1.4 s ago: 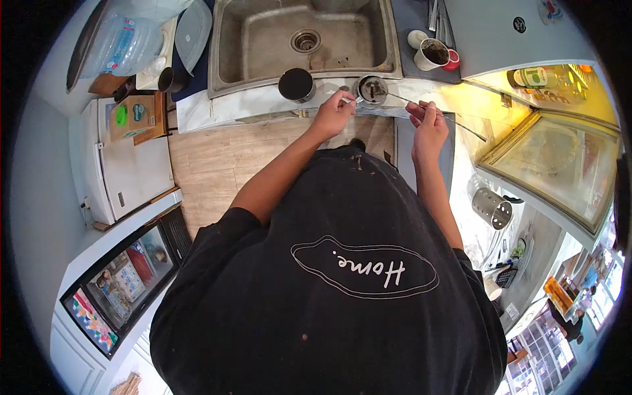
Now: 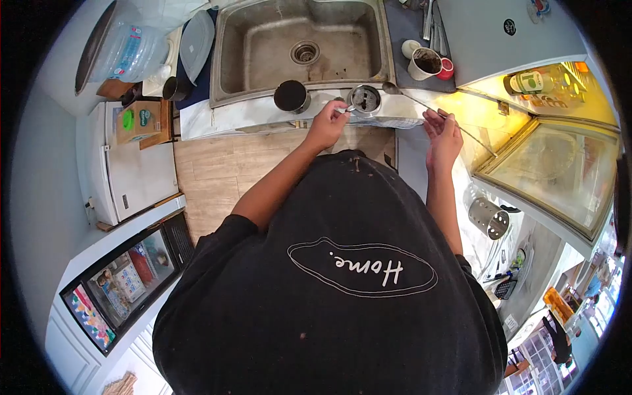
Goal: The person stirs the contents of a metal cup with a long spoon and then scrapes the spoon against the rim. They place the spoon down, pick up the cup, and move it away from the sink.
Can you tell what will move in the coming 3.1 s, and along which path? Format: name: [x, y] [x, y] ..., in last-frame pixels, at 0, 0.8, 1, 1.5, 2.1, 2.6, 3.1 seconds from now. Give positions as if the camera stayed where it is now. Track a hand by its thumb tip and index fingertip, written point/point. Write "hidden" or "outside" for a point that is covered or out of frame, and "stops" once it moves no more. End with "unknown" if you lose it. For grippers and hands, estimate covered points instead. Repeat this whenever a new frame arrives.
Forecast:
long metal spoon: [441, 116] [428, 110] [429, 110] [426, 107] [426, 107] [426, 107] hidden
left hand: [347, 116]/[345, 108] [340, 122]/[337, 115] [343, 122]/[340, 116] [338, 124]/[336, 119] [297, 135]/[296, 130] [247, 134]/[249, 131] [226, 132]/[229, 128]
right hand: [451, 115]/[438, 110] [424, 104]/[417, 101] [425, 103]/[416, 102] [424, 108]/[412, 108] [332, 104]/[342, 86] [282, 113]/[279, 74] [275, 113]/[271, 73]

